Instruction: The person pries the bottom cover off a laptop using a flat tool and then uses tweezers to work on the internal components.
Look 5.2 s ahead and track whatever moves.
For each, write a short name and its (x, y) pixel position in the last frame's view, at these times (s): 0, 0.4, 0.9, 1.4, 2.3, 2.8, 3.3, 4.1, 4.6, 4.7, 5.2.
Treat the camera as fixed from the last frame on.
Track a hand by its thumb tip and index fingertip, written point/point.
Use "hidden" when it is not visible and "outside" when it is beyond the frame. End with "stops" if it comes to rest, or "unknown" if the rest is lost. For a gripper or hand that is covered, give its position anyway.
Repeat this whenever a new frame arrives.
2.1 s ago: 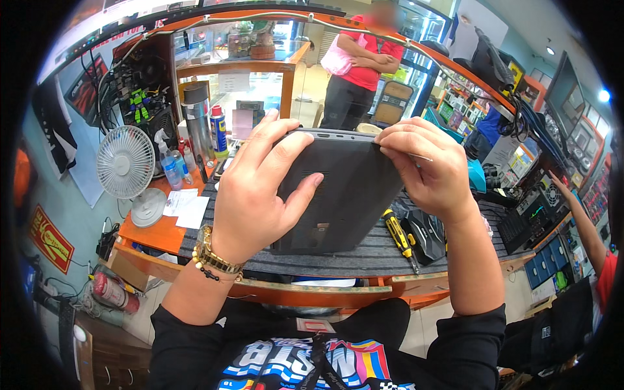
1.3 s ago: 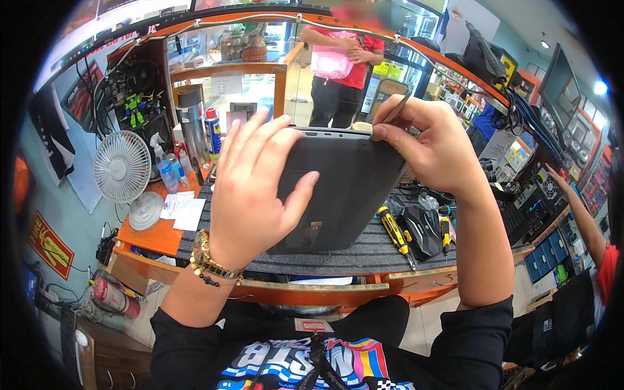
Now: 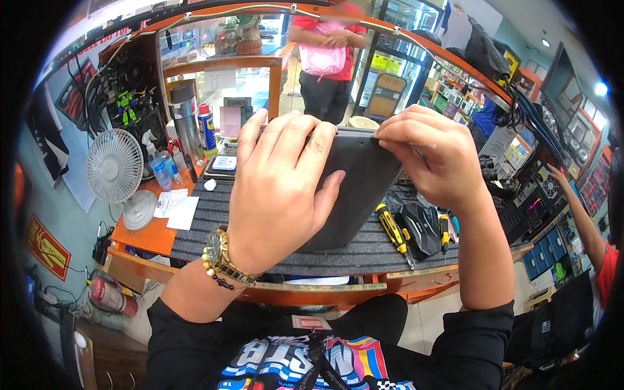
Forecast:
gray laptop body: (349, 185) (349, 184) (351, 186) (360, 185) (363, 186) (370, 183) stops
gray laptop bottom cover: (349, 192) (349, 191) (351, 193) (358, 192) (361, 192) (366, 195) stops
flat metal pry tool: (414, 144) (416, 151) (394, 104) (394, 102) (433, 122) (422, 107) (447, 146) (440, 159) (437, 158) (435, 165) (428, 177)
left hand: (328, 174)/(333, 127) (324, 172)/(334, 127) (325, 176)/(334, 129) (341, 175)/(346, 133) (343, 176)/(344, 134) (351, 179)/(348, 135) (347, 175)/(348, 134) (348, 176)/(348, 133) (352, 173)/(348, 129) (352, 174)/(348, 129) (352, 175)/(350, 125)
right hand: (389, 145)/(389, 138) (392, 150)/(392, 141) (387, 122)/(392, 124) (387, 124)/(391, 123) (422, 136)/(424, 131) (417, 127)/(419, 128) (436, 143)/(429, 140) (427, 152)/(423, 149) (427, 153)/(422, 148) (423, 159)/(419, 154) (413, 168)/(411, 164)

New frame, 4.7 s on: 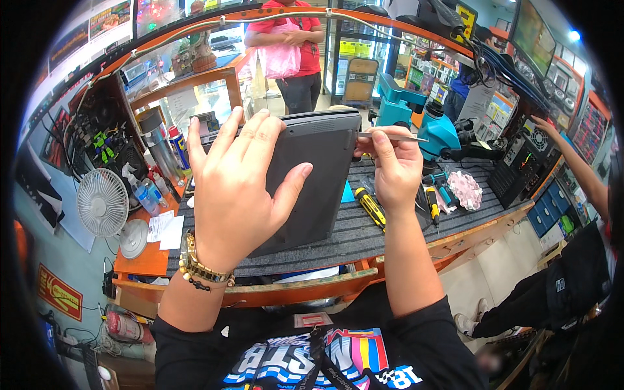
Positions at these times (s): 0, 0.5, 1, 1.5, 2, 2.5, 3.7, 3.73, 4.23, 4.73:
gray laptop body: (312, 177) (314, 175) (313, 175) (310, 182) (314, 180) (314, 179) (225, 195) (223, 197) (235, 196) (236, 197)
gray laptop bottom cover: (309, 185) (310, 185) (310, 183) (310, 187) (312, 186) (313, 185) (227, 199) (225, 201) (238, 200) (240, 200)
flat metal pry tool: (393, 137) (389, 152) (384, 155) (378, 168) (373, 182) (369, 194) (374, 70) (349, 63) (215, 107) (218, 110)
left hand: (295, 165)/(278, 123) (295, 167)/(279, 118) (291, 166)/(279, 114) (307, 148)/(282, 119) (312, 143)/(283, 118) (312, 144)/(281, 119) (309, 170)/(293, 134) (309, 170)/(294, 135) (310, 184)/(303, 145) (315, 189)/(306, 155)
right hand: (378, 134)/(374, 129) (370, 146)/(368, 142) (364, 149)/(363, 146) (364, 167)/(360, 163) (357, 179)/(355, 175) (353, 192)/(351, 189) (348, 77)/(334, 65) (319, 74)/(304, 65) (207, 138)/(214, 134) (211, 139)/(214, 137)

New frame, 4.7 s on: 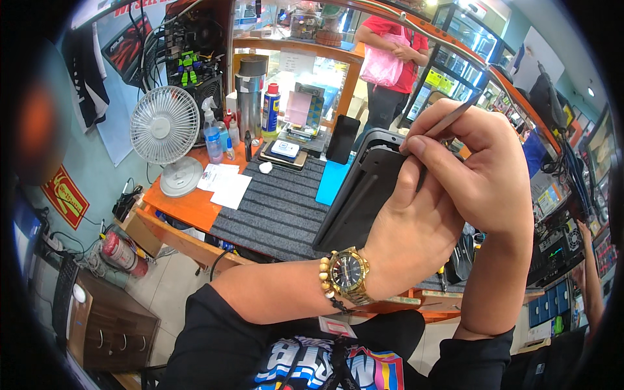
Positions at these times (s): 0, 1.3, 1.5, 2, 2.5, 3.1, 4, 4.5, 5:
gray laptop body: (366, 195) (365, 192) (364, 180) (428, 201) (406, 194) (400, 192) (403, 196) (403, 196) (384, 192)
gray laptop bottom cover: (369, 200) (367, 197) (364, 184) (427, 205) (405, 197) (398, 195) (402, 197) (402, 199) (383, 193)
flat metal pry tool: (444, 123) (457, 119) (551, 165) (455, 229) (424, 247) (404, 258) (402, 262) (401, 261) (409, 252)
left hand: (450, 222)/(452, 190) (447, 222)/(454, 189) (447, 197)/(459, 169) (418, 175)/(445, 145) (381, 158)/(408, 126) (384, 155)/(404, 118) (387, 158)/(409, 124) (389, 159)/(408, 118) (377, 140)/(379, 106)
right hand: (421, 142)/(420, 140) (434, 133)/(428, 129) (549, 159)/(540, 145) (449, 222)/(447, 218) (412, 242)/(412, 236) (392, 252)/(391, 247) (390, 252)/(390, 250) (389, 255)/(385, 254) (396, 250)/(394, 249)

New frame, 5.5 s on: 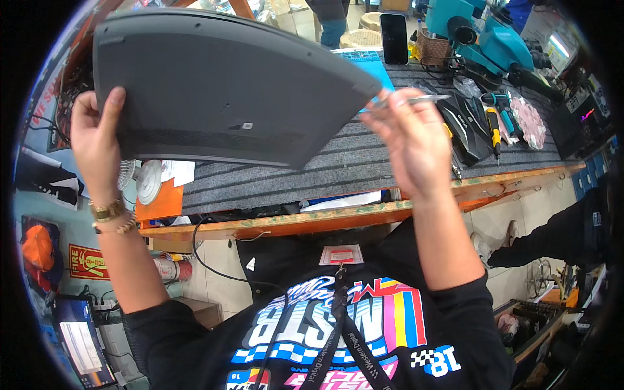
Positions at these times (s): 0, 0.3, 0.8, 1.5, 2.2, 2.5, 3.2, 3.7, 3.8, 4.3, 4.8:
gray laptop body: (229, 93) (283, 119) (288, 126) (286, 132) (287, 132) (287, 133) (284, 131) (285, 128) (285, 128) (285, 126) (290, 120)
gray laptop bottom cover: (229, 97) (283, 124) (288, 133) (285, 139) (287, 140) (287, 141) (284, 138) (285, 136) (284, 135) (285, 133) (289, 125)
flat metal pry tool: (409, 101) (452, 77) (450, 84) (455, 91) (454, 116) (453, 113) (440, 126) (432, 137) (431, 132) (422, 143) (427, 139)
left hand: (115, 94)/(111, 102) (180, 135)/(179, 139) (189, 152)/(188, 149) (190, 157)/(185, 143) (191, 160)/(184, 143) (192, 161)/(184, 143) (192, 158)/(186, 143) (191, 153)/(188, 139) (190, 153)/(190, 139) (190, 150)/(191, 138) (195, 137)/(199, 140)
right hand: (396, 96)/(389, 95) (433, 72)/(424, 68) (429, 76)/(419, 71) (427, 86)/(418, 78) (421, 94)/(416, 84) (427, 96)/(419, 85) (420, 112)/(409, 101) (411, 126)/(402, 116) (412, 123)/(400, 114) (405, 137)/(395, 127) (415, 133)/(404, 129)

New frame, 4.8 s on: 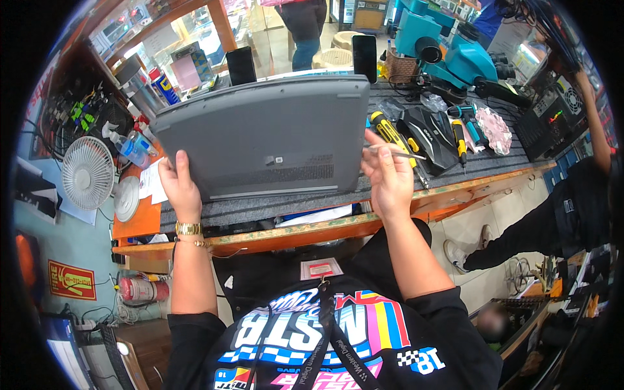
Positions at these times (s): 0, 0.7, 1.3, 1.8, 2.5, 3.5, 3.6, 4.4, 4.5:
gray laptop body: (268, 138) (295, 159) (298, 163) (298, 176) stops
gray laptop bottom cover: (268, 143) (295, 156) (296, 158) (295, 154) (293, 142) (300, 141) (299, 141) (261, 119) (265, 119)
flat metal pry tool: (396, 154) (390, 126) (388, 129) (398, 126) (413, 126) (406, 137) (406, 137) hidden hidden
left hand: (178, 152)/(181, 155) (227, 161)/(214, 158) (229, 164)/(214, 161) (218, 160)/(212, 156) (219, 141)/(217, 136) (232, 134)/(241, 135) (231, 132)/(243, 133) (197, 118)/(211, 112) (191, 123)/(202, 117)
right hand: (385, 149)/(374, 146) (375, 129)/(372, 133) (371, 134)/(371, 137) (384, 124)/(379, 128) (409, 120)/(401, 121) (422, 131)/(404, 131) (423, 132)/(404, 131) (413, 169)/(417, 170) (408, 164)/(414, 164)

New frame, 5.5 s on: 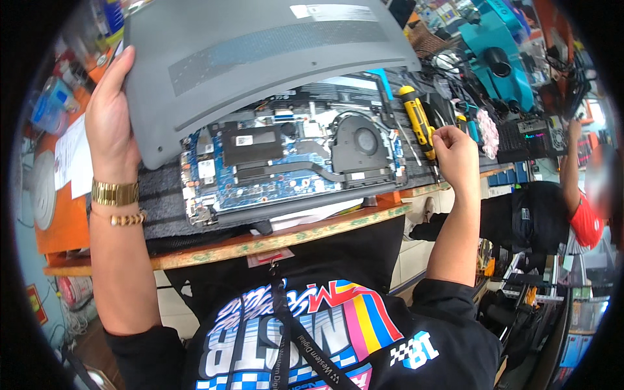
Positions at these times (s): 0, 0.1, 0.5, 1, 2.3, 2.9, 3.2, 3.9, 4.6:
gray laptop bottom cover: (268, 49) (266, 51) (258, 45) (260, 40) (249, 46) (245, 49) stops
metal tweezers: hidden hidden hidden hidden (346, 204) (248, 202) (243, 201) (239, 202) (245, 200)
left hand: (127, 56)/(151, 40) (131, 53)/(155, 38) (129, 55)/(150, 43) (129, 56)/(146, 45) (155, 44)/(176, 36) (161, 40)/(180, 35) stops
right hand: (434, 139)/(436, 140) (442, 145)/(443, 145) (429, 158)/(437, 145) (433, 146)/(439, 151) (377, 227)/(344, 206) (232, 209)/(219, 196) (227, 212)/(219, 201) (221, 214)/(215, 206) (227, 212)/(227, 201)

